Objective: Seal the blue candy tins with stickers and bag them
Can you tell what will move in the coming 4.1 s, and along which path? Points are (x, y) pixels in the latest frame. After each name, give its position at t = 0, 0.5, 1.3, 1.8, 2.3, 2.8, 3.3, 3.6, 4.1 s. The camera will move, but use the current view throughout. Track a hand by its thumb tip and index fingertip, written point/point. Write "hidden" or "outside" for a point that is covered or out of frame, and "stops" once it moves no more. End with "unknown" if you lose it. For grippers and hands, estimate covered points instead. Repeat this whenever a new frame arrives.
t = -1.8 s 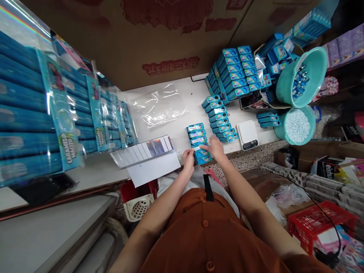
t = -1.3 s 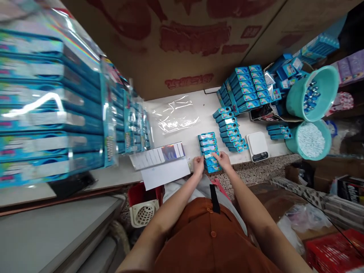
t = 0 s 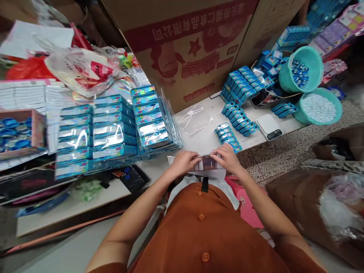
holographic sticker sheet: (202, 165) (198, 173) (196, 177) (195, 176) (199, 160) (195, 158) (196, 156) stops
holographic sticker strip: hidden hidden hidden hidden (215, 159) (242, 144) (241, 136) (233, 138) (232, 139)
left hand: (200, 159)/(199, 161) (203, 159)/(200, 166) (205, 160)/(200, 168) (202, 160)/(200, 167) (198, 148)/(197, 152) (197, 140)/(200, 137) (222, 139)/(221, 138) (231, 136)/(233, 140) (233, 140)/(232, 142)
right hand: (210, 156)/(211, 154) (208, 164)/(204, 159) (209, 167)/(207, 160) (207, 166)/(206, 163) (220, 161)/(219, 161) (246, 142)/(245, 144) (246, 133)/(243, 135) (242, 140)/(235, 138) (238, 148)/(233, 142)

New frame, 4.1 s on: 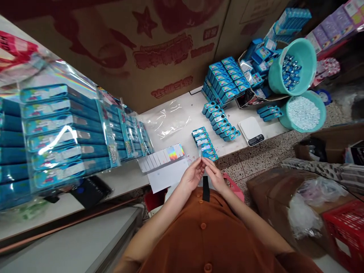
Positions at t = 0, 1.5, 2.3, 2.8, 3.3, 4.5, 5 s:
right hand: (206, 168)/(202, 159) (209, 158)/(209, 160) (209, 158)/(208, 158) (210, 153)/(211, 150) (209, 151)/(211, 152) (209, 150)/(211, 152) (209, 150)/(213, 149)

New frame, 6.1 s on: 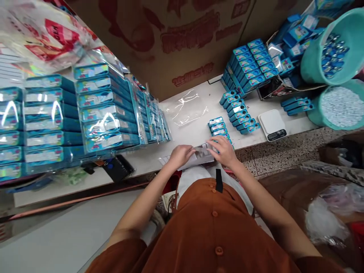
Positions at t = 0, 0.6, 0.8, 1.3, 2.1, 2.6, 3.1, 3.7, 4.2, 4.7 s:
holographic sticker sheet: (193, 158) (180, 176) (179, 177) (179, 178) (190, 166) (194, 167) (187, 177) (185, 185) (187, 183) (205, 117)
left hand: (195, 151)/(194, 154) (189, 165)/(184, 173) (187, 165)/(182, 174) (183, 164)/(180, 173) (186, 176)/(183, 177) (175, 174)/(180, 175) (172, 183)/(176, 179) (170, 179)/(176, 181) (174, 179)/(179, 182) (173, 113)/(179, 117)
right hand: (209, 149)/(206, 142) (197, 168)/(193, 162) (196, 170)/(192, 165) (191, 174)/(187, 167) (198, 165)/(200, 171) (197, 172)/(208, 156) (184, 180)/(186, 179) (182, 185)/(176, 176) (186, 183)/(183, 178) (295, 155)/(296, 152)

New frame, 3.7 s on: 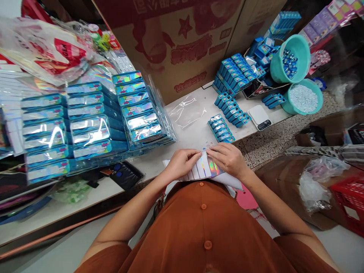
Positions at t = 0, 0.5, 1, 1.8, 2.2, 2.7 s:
holographic sticker sheet: (205, 169) (206, 168) (208, 116) (199, 108) stops
holographic sticker strip: hidden hidden (273, 116) (233, 139) (229, 142) (226, 142)
left hand: (201, 154)/(203, 159) (205, 154)/(207, 159) (196, 104)/(197, 109) (231, 134)/(230, 136) (228, 140)/(225, 141) (225, 141)/(223, 142)
right hand: (211, 158)/(205, 153) (214, 156)/(210, 154) (286, 114)/(286, 112) (241, 133)/(240, 135) (235, 136)/(234, 139) (231, 137)/(231, 140)

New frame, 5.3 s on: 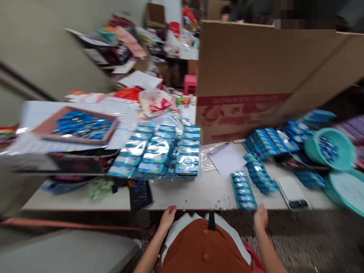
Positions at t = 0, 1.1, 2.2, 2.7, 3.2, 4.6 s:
tray of blue candy tins: (243, 190) (243, 190) (243, 190) (243, 190) (243, 190) (248, 206)
clear plastic bag: (208, 159) (210, 160) (207, 229) (210, 233) (215, 235) (235, 234)
pink plastic stool: (271, 214) (271, 214) hidden hidden (250, 264) hidden
left hand: (176, 207)/(178, 207) (217, 162)/(215, 162) (221, 240)/(219, 244) (223, 234)/(224, 236) (225, 241)/(225, 245) (249, 216)/(246, 207)
right hand: (260, 204)/(257, 205) (310, 238)/(301, 239) unknown

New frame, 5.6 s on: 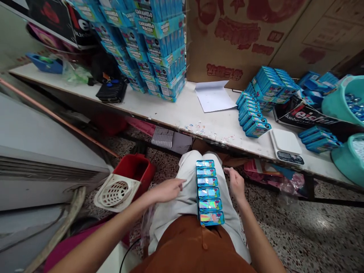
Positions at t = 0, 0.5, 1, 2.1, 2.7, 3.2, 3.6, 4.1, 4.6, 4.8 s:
clear plastic bag: (162, 201) (172, 125) (202, 134) (210, 136) (207, 134) (200, 132) (200, 134) (207, 143) (209, 138) (209, 143)
left hand: (179, 187)/(187, 182) (169, 135)/(171, 121) (215, 148)/(220, 142) (202, 151)/(201, 144) (199, 144)/(200, 143) (192, 147)/(199, 143) (191, 154)/(194, 152) (197, 154)/(196, 158) (201, 156)/(200, 161) (204, 157)/(202, 162)

